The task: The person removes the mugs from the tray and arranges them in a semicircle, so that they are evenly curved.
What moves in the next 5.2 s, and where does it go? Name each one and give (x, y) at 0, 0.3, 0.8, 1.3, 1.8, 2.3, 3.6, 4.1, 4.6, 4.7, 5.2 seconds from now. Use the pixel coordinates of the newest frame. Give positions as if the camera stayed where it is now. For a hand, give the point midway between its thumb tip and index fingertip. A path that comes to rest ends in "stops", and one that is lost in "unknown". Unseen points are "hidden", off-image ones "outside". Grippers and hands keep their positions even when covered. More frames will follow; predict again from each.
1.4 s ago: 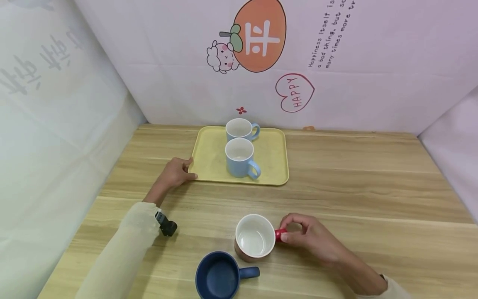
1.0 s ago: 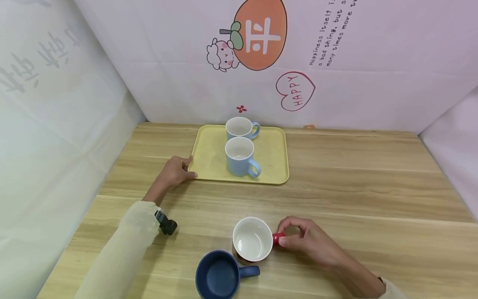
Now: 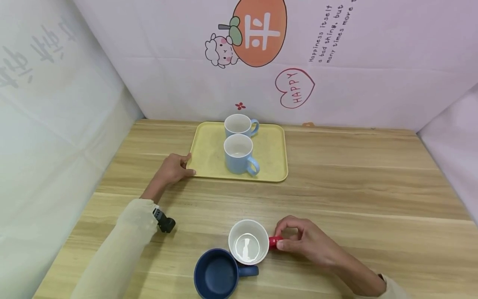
right hand: (281, 244) (280, 243) (282, 233) (293, 192) (309, 166) (307, 162) (295, 163) (289, 164) (277, 165) (275, 165) (268, 163)

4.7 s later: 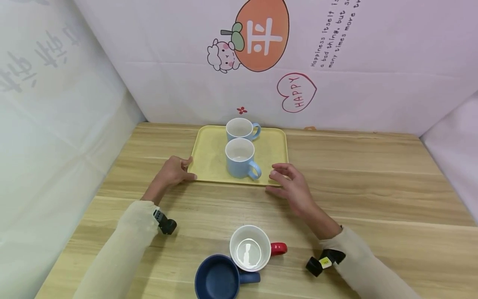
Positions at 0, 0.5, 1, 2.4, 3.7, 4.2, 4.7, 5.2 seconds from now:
right hand: (277, 169) (270, 168) (266, 168) (260, 166) (262, 166) (263, 167) (267, 171) (271, 172)

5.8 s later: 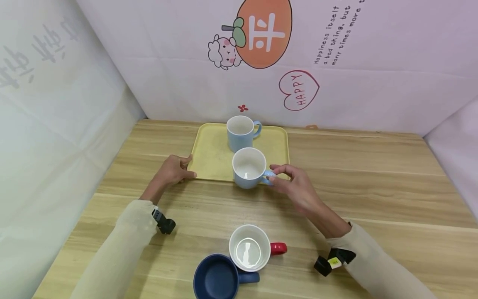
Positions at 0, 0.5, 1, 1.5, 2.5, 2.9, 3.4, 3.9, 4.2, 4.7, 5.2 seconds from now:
light blue mug with white interior: (249, 168) (251, 180) (253, 191) (253, 199) (255, 207) stops
right hand: (275, 178) (279, 190) (281, 199) (282, 206) (285, 215) (285, 215) (285, 214) (290, 208) (293, 190) (296, 163) (293, 145)

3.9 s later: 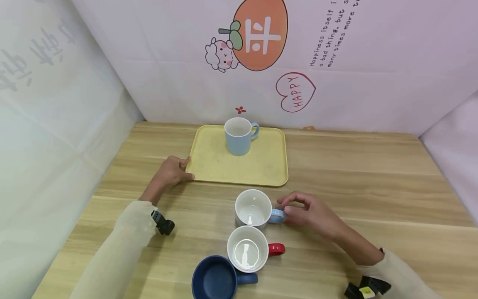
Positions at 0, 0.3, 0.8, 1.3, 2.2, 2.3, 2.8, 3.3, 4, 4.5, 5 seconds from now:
right hand: (287, 209) (291, 191) (293, 164) (290, 147) (283, 128) (282, 127) (275, 122) (265, 120) (257, 123) (259, 125) (262, 127)

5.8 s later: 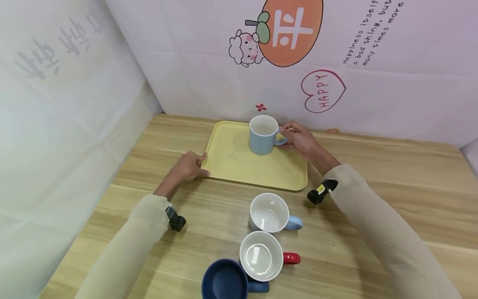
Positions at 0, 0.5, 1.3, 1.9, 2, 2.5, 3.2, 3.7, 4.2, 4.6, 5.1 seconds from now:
light blue mug with white interior: (264, 135) (262, 137) (258, 145) (252, 157) (251, 160) (242, 175) (242, 186) stops
right hand: (286, 131) (285, 135) (282, 141) (278, 152) (277, 155) (269, 170) (267, 180) (267, 183) (268, 183) (269, 183) (272, 183)

